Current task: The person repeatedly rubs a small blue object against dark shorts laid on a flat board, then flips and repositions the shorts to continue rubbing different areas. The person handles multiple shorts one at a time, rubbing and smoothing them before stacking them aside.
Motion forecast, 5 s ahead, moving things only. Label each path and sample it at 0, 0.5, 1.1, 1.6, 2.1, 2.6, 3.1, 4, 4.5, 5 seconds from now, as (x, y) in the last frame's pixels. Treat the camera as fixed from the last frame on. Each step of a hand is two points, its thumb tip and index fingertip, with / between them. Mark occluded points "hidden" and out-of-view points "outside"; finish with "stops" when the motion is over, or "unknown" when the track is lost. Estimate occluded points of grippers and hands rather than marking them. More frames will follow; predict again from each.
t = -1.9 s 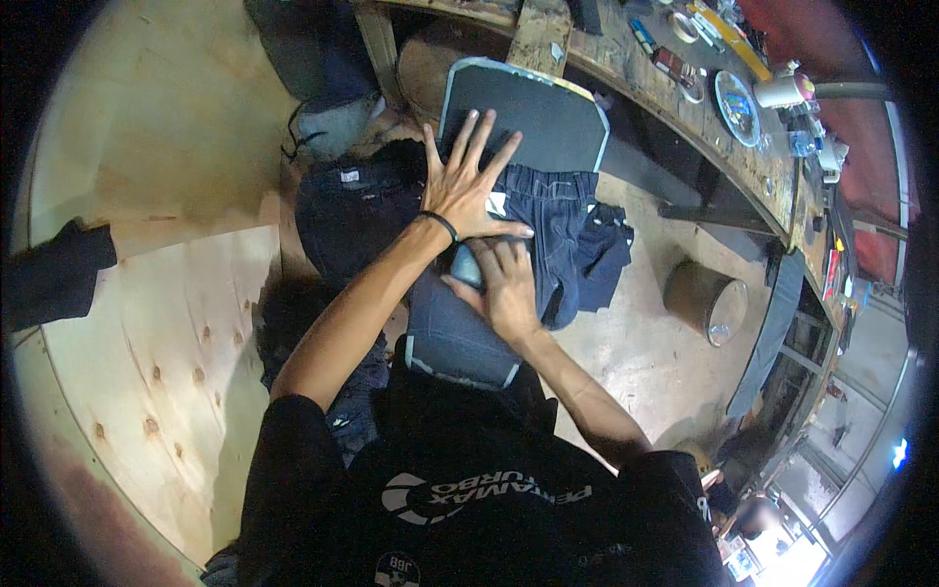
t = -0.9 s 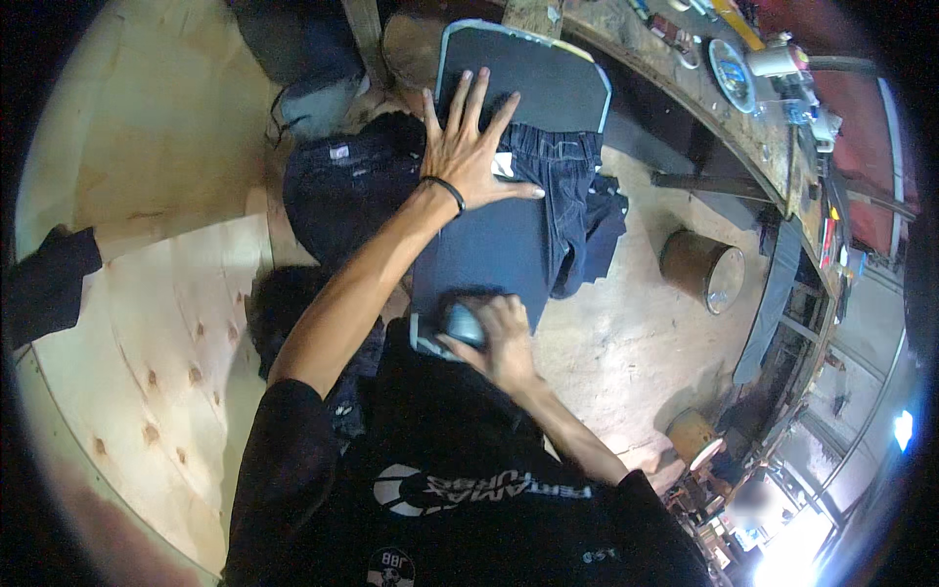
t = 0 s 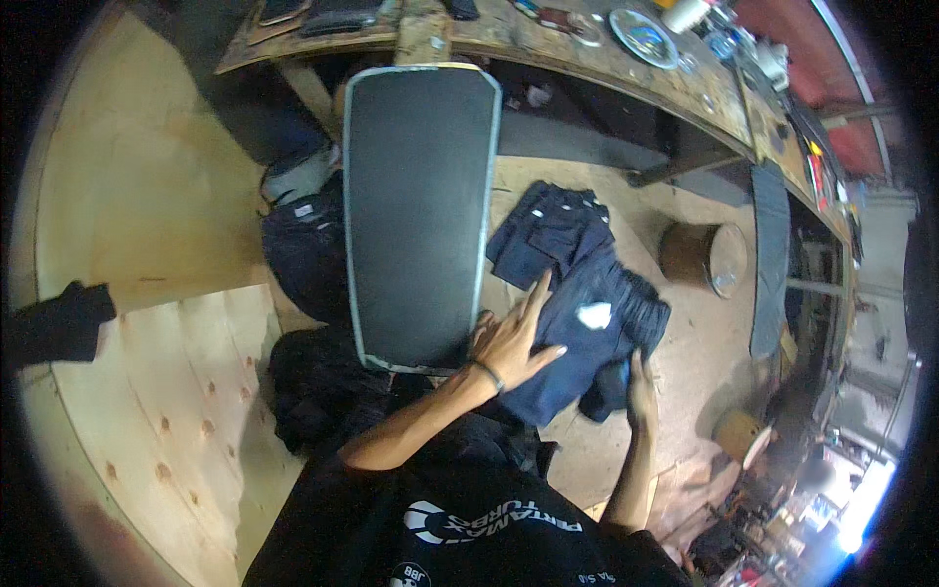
dark denim shorts: (587, 335) (556, 237) stops
dark denim shorts with Dior print: (308, 249) (331, 248) (423, 418) (412, 285) (410, 260) (414, 284) (417, 239) (421, 240) (413, 248) (421, 251)
small blue rubbing block: (622, 376) (542, 398) hidden hidden (510, 332) (512, 345) (514, 310) (502, 348) (435, 294) (448, 306)
left hand: (558, 349)/(545, 292) (346, 246)/(331, 226) (409, 411)/(400, 404) (437, 248)/(432, 219) (455, 237)/(440, 188) (381, 312)/(374, 306) (416, 248)/(388, 238) (433, 209)/(430, 198) (449, 213)/(424, 171) (444, 211)/(439, 151)
right hand: (634, 347)/(629, 349) (545, 368)/(569, 366) (467, 427)/(470, 400) (492, 253)/(510, 248) (483, 296)/(497, 309) (489, 316)/(497, 325) (468, 281)/(501, 294) (461, 286)/(497, 274) (427, 298)/(442, 275) (419, 310)/(445, 268)

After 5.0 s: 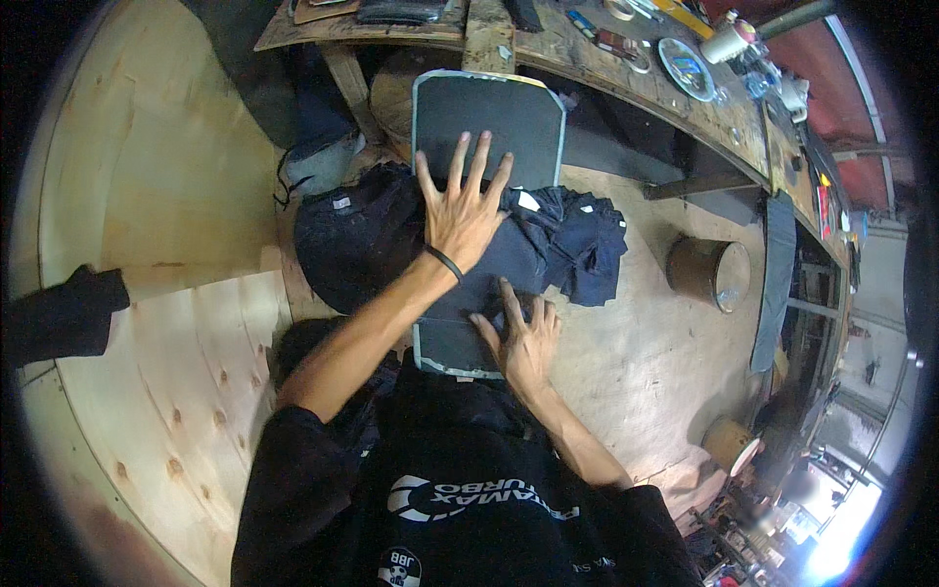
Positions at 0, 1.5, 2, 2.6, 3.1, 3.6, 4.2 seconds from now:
dark denim shorts with Dior print: (484, 261) (479, 254) (485, 321) (465, 241) (502, 222) (492, 229) (493, 238)
small blue rubbing block: (503, 314) (450, 313) (415, 301) (530, 111) (538, 242) (505, 277) (463, 326)
left hand: (501, 222)/(506, 165) (500, 210)/(498, 128) (407, 322)/(391, 301) (484, 175)/(396, 137) (520, 188)/(483, 107) (522, 186)/(488, 111) (529, 187)/(509, 120)
right hand: (473, 316)/(503, 278) (441, 316)/(458, 274) (396, 319)/(420, 265) (502, 135)/(544, 114) (524, 218)/(547, 192) (487, 296)/(506, 267) (448, 321)/(455, 288)

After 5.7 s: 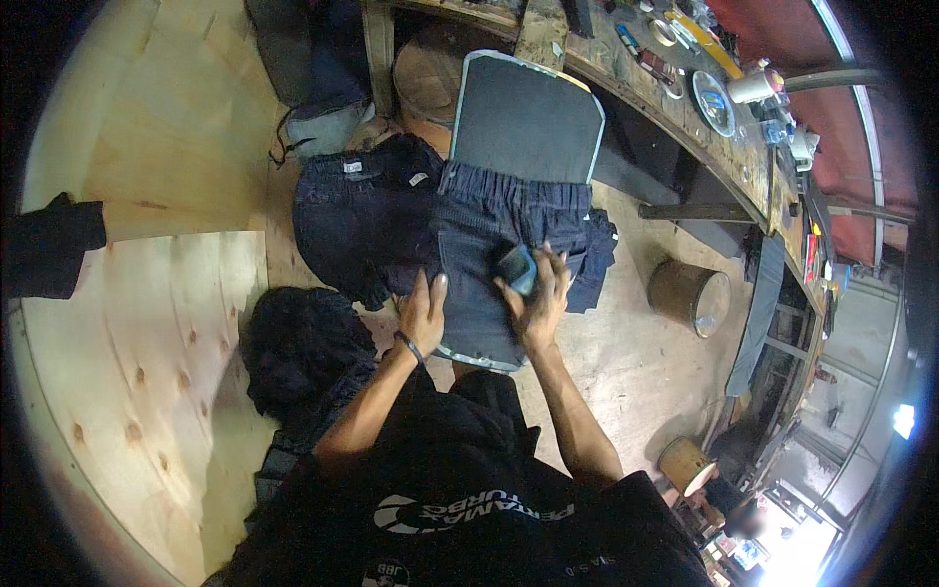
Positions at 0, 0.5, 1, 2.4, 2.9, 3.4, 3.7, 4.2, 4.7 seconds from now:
dark denim shorts with Dior print: (487, 257) (473, 299) (486, 230) (484, 247) (483, 298) (487, 242) (510, 218) (516, 222) (515, 224)
small blue rubbing block: (515, 269) (524, 311) (482, 281) (534, 321) (376, 218) (516, 159) (545, 155) (612, 42) (628, 49)
black rectangular rubbing block: (578, 16) (578, 16) (578, 16) (578, 16) (578, 16) (578, 16) (578, 16) (578, 16) (634, 122)
left hand: (437, 286)/(416, 272) (441, 312)/(448, 278) (550, 238)/(593, 171) (552, 233)/(579, 155) (396, 296)/(393, 282) (452, 161)/(451, 172) (498, 205)/(479, 157) (500, 230)/(471, 173) (499, 214)/(479, 159)
right hand: (501, 290)/(535, 256) (484, 317)/(533, 290) (478, 270)/(516, 226) (511, 328)/(532, 282) (369, 258)/(402, 202) (496, 166)/(541, 140) (530, 150)/(572, 125) (594, 32)/(622, 32) (613, 114)/(634, 106)

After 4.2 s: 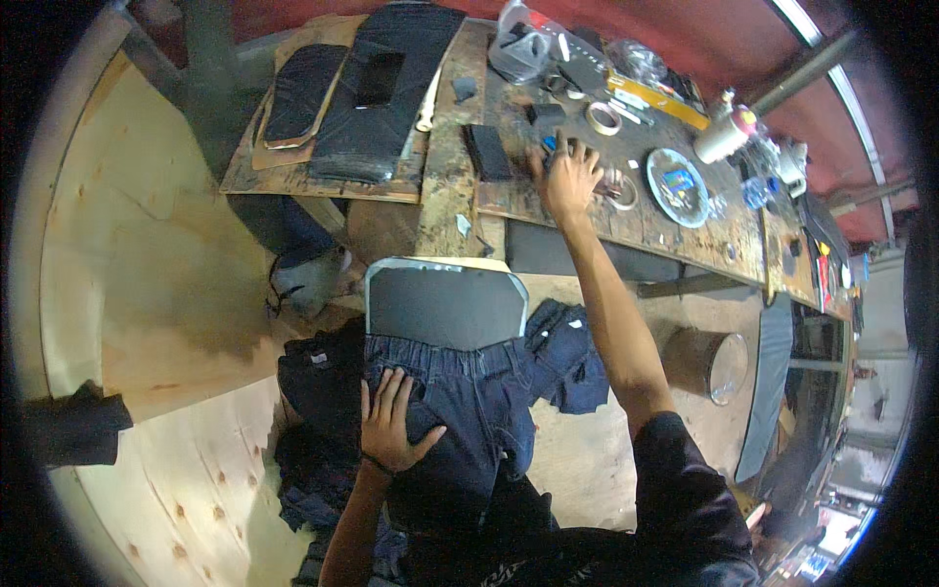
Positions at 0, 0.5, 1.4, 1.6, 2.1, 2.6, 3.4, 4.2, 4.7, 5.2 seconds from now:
dark denim shorts with Dior print: (455, 418) (452, 417) (431, 409) (445, 367) (440, 369) (451, 370) (477, 380) (471, 398) (469, 382) (457, 503)
small blue rubbing block: (549, 153) (557, 176) stops
black rectangular rubbing block: (487, 151) (560, 296) (492, 417) (504, 353) (504, 349) (510, 350) (412, 488) (436, 507) (502, 486) (518, 525)
left hand: (441, 427)/(406, 379) (434, 418)/(404, 374) (378, 388)/(371, 373) (384, 343)/(369, 326) (449, 406)/(402, 378) (428, 391)/(409, 357) (463, 393)/(420, 302) (459, 389)/(410, 305) (454, 383)/(413, 309) (435, 560)/(429, 540)
right hand: (519, 159)/(553, 141) (526, 305)/(561, 268) (461, 424)/(508, 395) (470, 363)/(520, 333) (476, 354)/(524, 327) (479, 358)/(528, 332) (430, 494)/(383, 468) (434, 516)/(409, 488) (482, 480)/(492, 451) (503, 514)/(523, 501)

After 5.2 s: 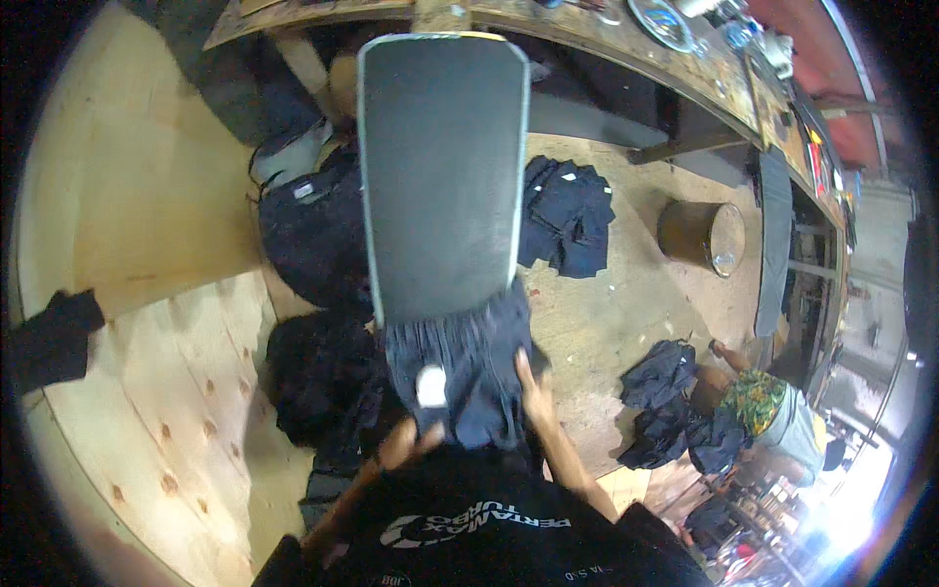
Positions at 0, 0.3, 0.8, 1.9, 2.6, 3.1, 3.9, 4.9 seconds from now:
dark denim shorts with Dior print: (462, 367) (571, 362) (580, 197) stops
dark denim shorts with Dior print: (312, 235) (312, 235) (329, 233) (426, 269) (432, 173) (439, 137) (435, 130) (431, 134)
black rectangular rubbing block: (537, 367) (648, 362) (556, 360) (534, 216) (525, 183) (412, 258) (430, 191) (469, 204)
left hand: (446, 408)/(436, 385) (560, 394)/(546, 363) (328, 215)/(316, 202) (447, 219)/(436, 185) (475, 142)/(450, 116) (487, 102)/(477, 33) (497, 82)/(457, 61) (489, 72)/(444, 55)
right hand: (520, 346)/(538, 339) (646, 348)/(646, 343) (555, 355)/(567, 331) (496, 220)/(539, 187) (484, 178)/(534, 167) (436, 282)/(379, 238) (441, 256)/(396, 226) (472, 290)/(440, 243)

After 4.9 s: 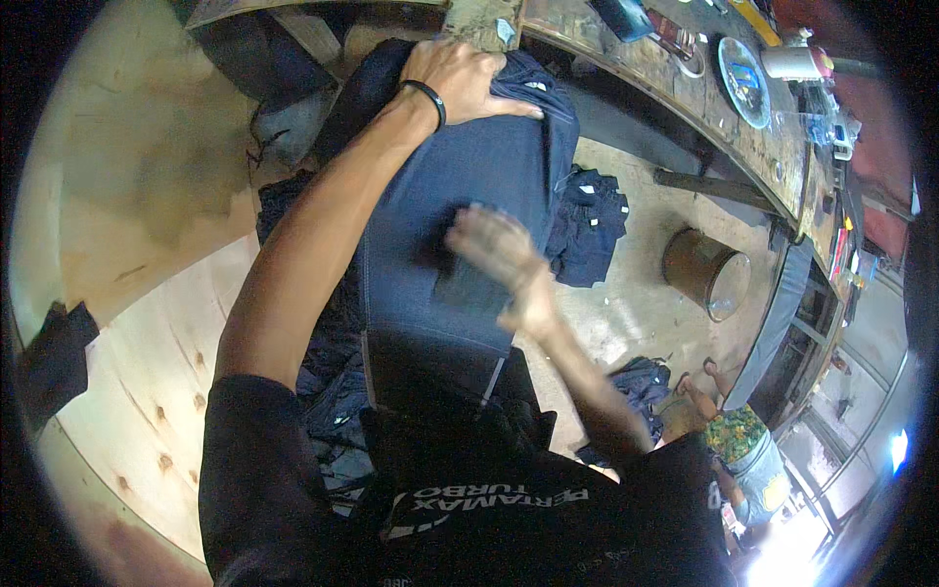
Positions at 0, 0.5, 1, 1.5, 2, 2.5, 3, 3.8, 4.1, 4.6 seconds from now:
dark denim shorts with Dior print: (448, 198) (447, 244) (474, 309) (468, 194) (464, 195) (469, 199) (480, 200) (468, 186) (467, 179) (464, 165)
black rectangular rubbing block: (477, 276) (503, 189) (455, 324) (502, 277) (522, 234) (486, 302) (442, 310) (460, 260) (483, 282) (442, 226)
left hand: (533, 121)/(481, 75) (387, 262)/(357, 231) (402, 337)/(347, 292) (533, 111)/(470, 7) (535, 93)/outside (543, 80)/outside (548, 76)/outside (547, 82)/outside (541, 89)/outside (547, 102)/(532, 2)
right hand: (464, 369)/(439, 318) (514, 224)/(513, 177) (429, 321)/(439, 273) (523, 259)/(506, 181) (516, 316)/(479, 257) (476, 374)/(447, 327) (447, 344)/(398, 299) (453, 352)/(421, 313) (478, 325)/(447, 283) (450, 264)/(399, 210)

